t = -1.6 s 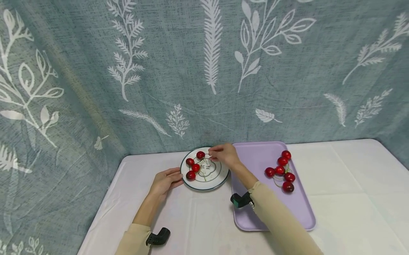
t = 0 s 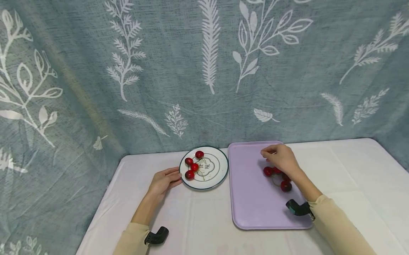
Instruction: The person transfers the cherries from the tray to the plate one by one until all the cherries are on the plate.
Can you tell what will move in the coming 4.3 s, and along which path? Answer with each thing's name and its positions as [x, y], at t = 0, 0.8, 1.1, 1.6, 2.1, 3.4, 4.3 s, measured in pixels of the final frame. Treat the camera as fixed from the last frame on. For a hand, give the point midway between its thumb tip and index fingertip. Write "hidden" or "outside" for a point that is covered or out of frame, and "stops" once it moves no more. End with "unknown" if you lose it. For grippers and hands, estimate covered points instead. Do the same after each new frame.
red cherry with stem: [281, 161] [281, 161] [281, 161] [279, 161] [274, 153] [228, 153] [205, 165]
right hand: [252, 152] [280, 166] [276, 169] [276, 167] [268, 158] [224, 159] [202, 165]

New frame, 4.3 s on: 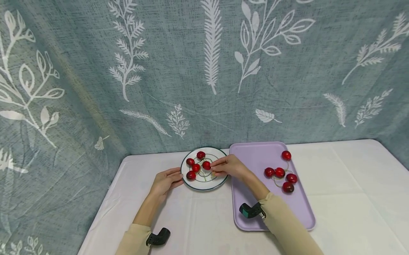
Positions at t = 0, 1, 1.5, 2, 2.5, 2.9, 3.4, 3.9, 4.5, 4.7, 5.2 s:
right hand: [204, 166] [199, 165] [203, 164] [221, 157] [251, 154] [269, 156] [279, 162] [277, 163] [277, 163] [278, 162] [279, 155]

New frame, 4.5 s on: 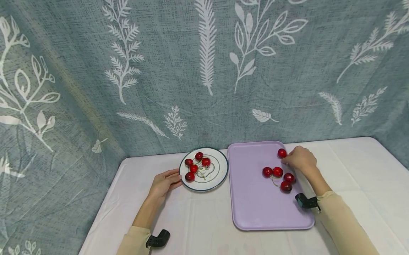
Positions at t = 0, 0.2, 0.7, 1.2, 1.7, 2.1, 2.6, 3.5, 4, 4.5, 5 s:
red cherry with stem: [282, 154] [285, 151] [283, 147] [274, 144] [261, 146] [244, 153] [220, 166] [200, 180] stops
right hand: [275, 162] [276, 161] [276, 154] [267, 151] [254, 153] [239, 159] [219, 170] [199, 178] [199, 175] [209, 169] [227, 161]

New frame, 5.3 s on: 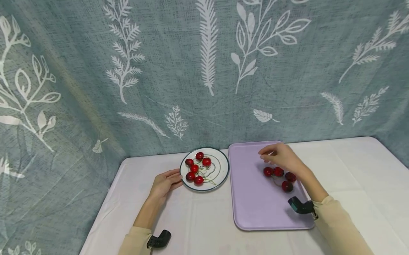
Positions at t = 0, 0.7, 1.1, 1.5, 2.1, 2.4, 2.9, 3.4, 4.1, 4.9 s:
crimson cherry with stem: [291, 177] [291, 177] [291, 177] [291, 177] [289, 174] [289, 173] [287, 167] [273, 167] [246, 169] [221, 177]
right hand: [251, 155] [276, 166] [278, 169] [275, 169] [278, 162] [278, 158] [278, 156] [268, 156] [244, 160] [220, 168]

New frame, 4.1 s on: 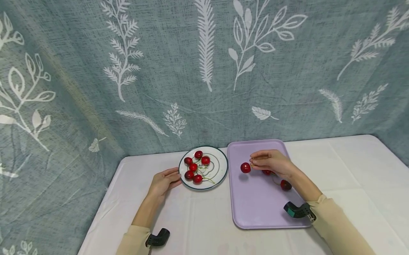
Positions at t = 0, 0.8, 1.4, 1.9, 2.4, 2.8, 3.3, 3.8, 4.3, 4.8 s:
crimson cherry with stem: [245, 168] [220, 176] [208, 172] stops
right hand: [243, 158] [219, 166] [212, 167] [218, 165] [235, 159] [252, 157] [268, 162] [273, 172] [271, 178] [268, 180]

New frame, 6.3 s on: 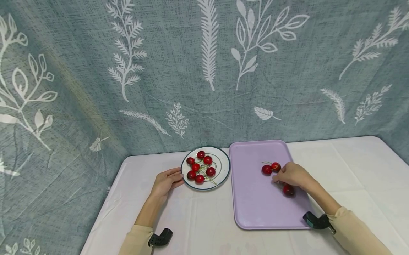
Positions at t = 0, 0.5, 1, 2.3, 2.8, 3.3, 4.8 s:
red and black cherry with stem: [289, 190] [291, 191] [291, 189] [260, 174] [251, 176] [245, 174] [216, 162]
right hand: [267, 180] [271, 180] [273, 181] [262, 163] [250, 163] [240, 160] [219, 155]

